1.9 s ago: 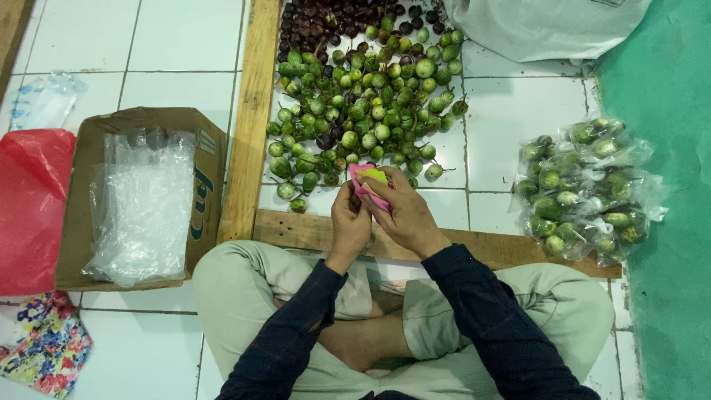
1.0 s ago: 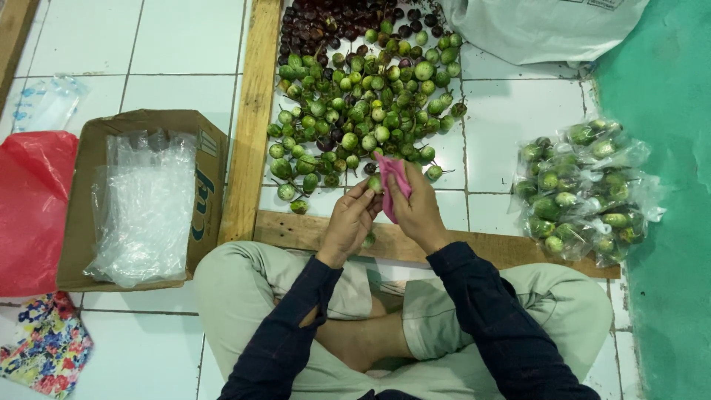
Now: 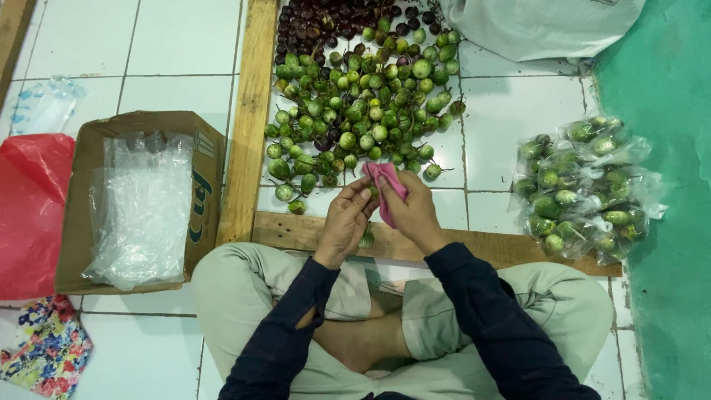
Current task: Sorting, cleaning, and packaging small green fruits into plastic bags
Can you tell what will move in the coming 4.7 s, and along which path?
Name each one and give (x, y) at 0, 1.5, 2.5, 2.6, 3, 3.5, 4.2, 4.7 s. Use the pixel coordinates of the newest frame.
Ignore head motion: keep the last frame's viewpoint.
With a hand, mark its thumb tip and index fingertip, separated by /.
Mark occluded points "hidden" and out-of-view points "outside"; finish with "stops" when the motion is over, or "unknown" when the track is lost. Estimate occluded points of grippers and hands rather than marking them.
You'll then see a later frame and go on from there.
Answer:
left hand: (367, 191)/(369, 177) (356, 184)/(367, 188) (378, 200)/(374, 181) (380, 202)/(378, 182) (371, 197)/(370, 182) (375, 198)/(373, 182) (383, 206)/(380, 186) (379, 185)/(381, 198)
right hand: (379, 181)/(382, 189) (369, 198)/(373, 181) (383, 178)/(384, 194) (385, 179)/(389, 199) (374, 192)/(378, 183) (381, 181)/(382, 189) stops

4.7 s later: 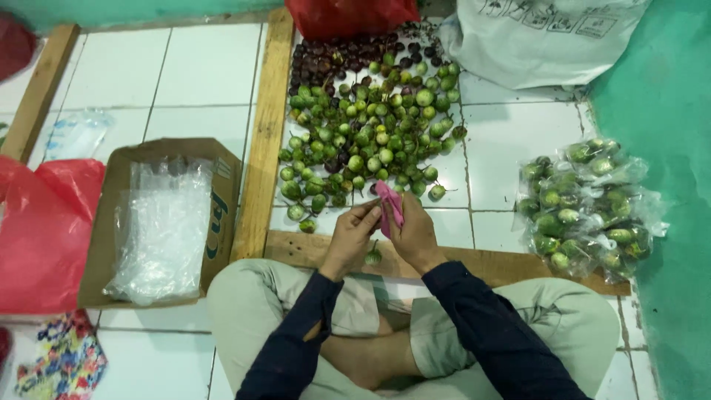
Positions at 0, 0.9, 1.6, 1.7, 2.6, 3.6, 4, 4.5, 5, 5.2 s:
pink cloth with yellow piece: (389, 206) (440, 209) (482, 190) (488, 188) (473, 167) (376, 226) (382, 219) (392, 202) (379, 208) (398, 203)
small pale green fruit: hidden hidden hidden hidden (408, 178) hidden hidden (375, 214) (372, 222) (375, 214)
left hand: (384, 201)/(385, 214) (359, 262)/(352, 249) (390, 227)/(379, 215) (405, 222)/(397, 210) (405, 198)/(408, 183) (373, 229)/(378, 225) (377, 233)/(372, 210) (371, 212)/(377, 212) (371, 218)/(375, 215) (372, 216)/(372, 203)
right hand: (385, 202)/(392, 212) (446, 193)/(436, 201) (504, 172)/(489, 174) (510, 171)/(495, 173) (489, 150)/(469, 159) (373, 234)/(378, 223) (365, 220)/(377, 215) (380, 191)/(393, 181) (378, 214)/(383, 209) (378, 196)/(391, 192)

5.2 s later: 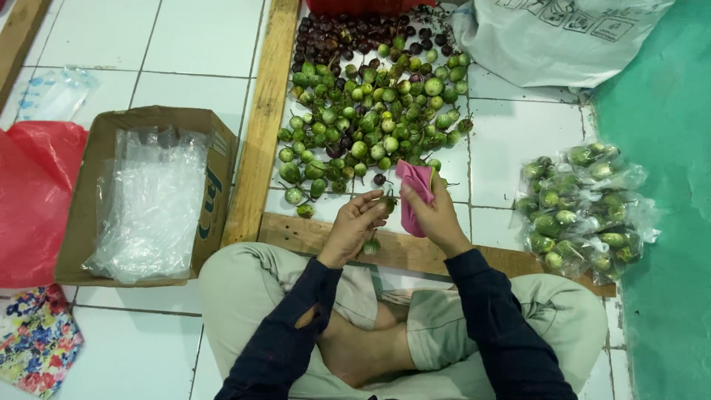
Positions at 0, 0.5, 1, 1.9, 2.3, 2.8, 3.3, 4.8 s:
pink cloth with yellow piece: (414, 194) (431, 186) (391, 200) (408, 202) (394, 208) (399, 202) (393, 208) (412, 196)
small pale green fruit: (387, 204) (367, 195) (374, 197) (388, 203) (384, 204) (379, 205) (371, 220) (388, 206)
left hand: (384, 206)/(383, 193) (373, 202)/(368, 182) (388, 219)/(376, 180) (392, 212)/(387, 195) (392, 215)/(385, 197) (377, 205)/(385, 189) (365, 199)/(381, 196) (394, 218)/(389, 196)
right hand: (395, 186)/(406, 182) (422, 176)/(430, 173) (381, 206)/(393, 208) (404, 195)/(405, 205) (382, 201)/(393, 205) (386, 200)/(386, 197) (375, 211)/(379, 212) (410, 183)/(415, 186)

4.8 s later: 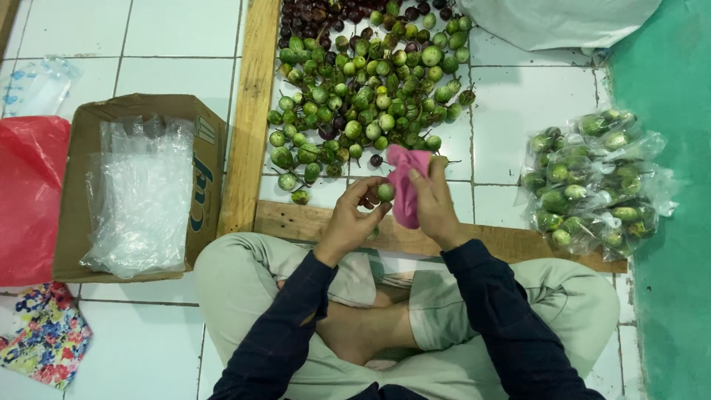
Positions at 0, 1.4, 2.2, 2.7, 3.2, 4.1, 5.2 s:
pink cloth with yellow piece: (408, 182) (402, 194) (404, 194) (403, 194) (383, 193) (415, 184) (406, 233)
small pale green fruit: (384, 192) (383, 195) (383, 198) (382, 197) (381, 199) (379, 203) (360, 221)
left hand: (391, 204)/(385, 181) (383, 197)/(393, 180) (379, 200)/(389, 182) (379, 199)/(389, 181) (373, 190)/(385, 186) (384, 209)/(380, 197) (363, 227)/(361, 211)
right hand: (405, 169)/(411, 171) (390, 179)/(397, 180) (387, 196)/(396, 184) (384, 198)/(393, 186) (377, 199)/(381, 192) (410, 190)/(420, 184) (397, 236)/(413, 215)

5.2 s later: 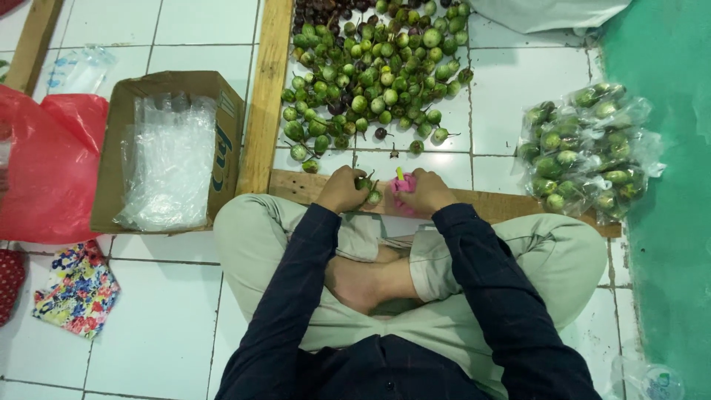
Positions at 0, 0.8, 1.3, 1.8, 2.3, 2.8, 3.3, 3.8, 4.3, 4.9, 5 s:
pink cloth with yellow piece: (404, 191) (392, 205) (393, 208) (394, 201) stops
small clear plastic bag: hidden hidden hidden hidden hidden hidden (208, 116) (366, 127) (382, 130) (394, 121) (393, 124)
left hand: (365, 187)/(364, 175) (373, 190)/(362, 181) (366, 187)/(360, 177) (222, 141)/(213, 132) (153, 164)/(176, 150) (163, 156)/(176, 150) (239, 129)/(235, 109) (355, 150)/(357, 141) (367, 139)/(369, 141) (364, 141)/(364, 138) (364, 148)/(364, 137)
right hand: (396, 194)/(412, 178) (390, 194)/(402, 193) (394, 183)/(408, 180) (290, 184)/(294, 179) (200, 166)/(200, 153) (198, 142)/(191, 137) (241, 135)/(245, 140) (390, 130)/(393, 122) (397, 147)/(395, 148) (399, 146)/(410, 121) (402, 146)/(409, 120)

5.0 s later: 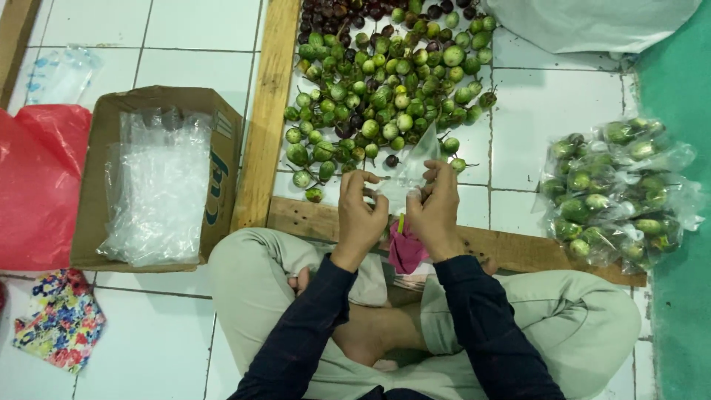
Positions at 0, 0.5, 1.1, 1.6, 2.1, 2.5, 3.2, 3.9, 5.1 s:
small pale green fruit: (381, 218) (381, 218) (377, 215) (389, 190) (383, 186) (379, 183) (376, 182) hidden hidden
small green fruit: (381, 233) (381, 233) (381, 233) (381, 233) (381, 233) (381, 233) (379, 228) (390, 190) (380, 192)
small clear plastic bag: (409, 171) (379, 158) (363, 156) (373, 155) (387, 187) (382, 186) (377, 185) (378, 193) (379, 192)
left hand: (375, 196)/(375, 184) (363, 175)/(369, 181) (347, 174)/(345, 171) (365, 181)/(365, 179) (383, 190)/(386, 190) (363, 177)/(368, 179) (360, 177)/(365, 178) (376, 187)/(382, 188) (364, 179)/(364, 178)
right hand: (418, 194)/(427, 167) (397, 183)/(406, 176) (385, 222)/(378, 206) (389, 198)/(391, 187) (398, 189)/(408, 194) (403, 186)/(403, 185) (382, 241)/(380, 225) (388, 193)/(393, 188) (393, 191)/(389, 179)

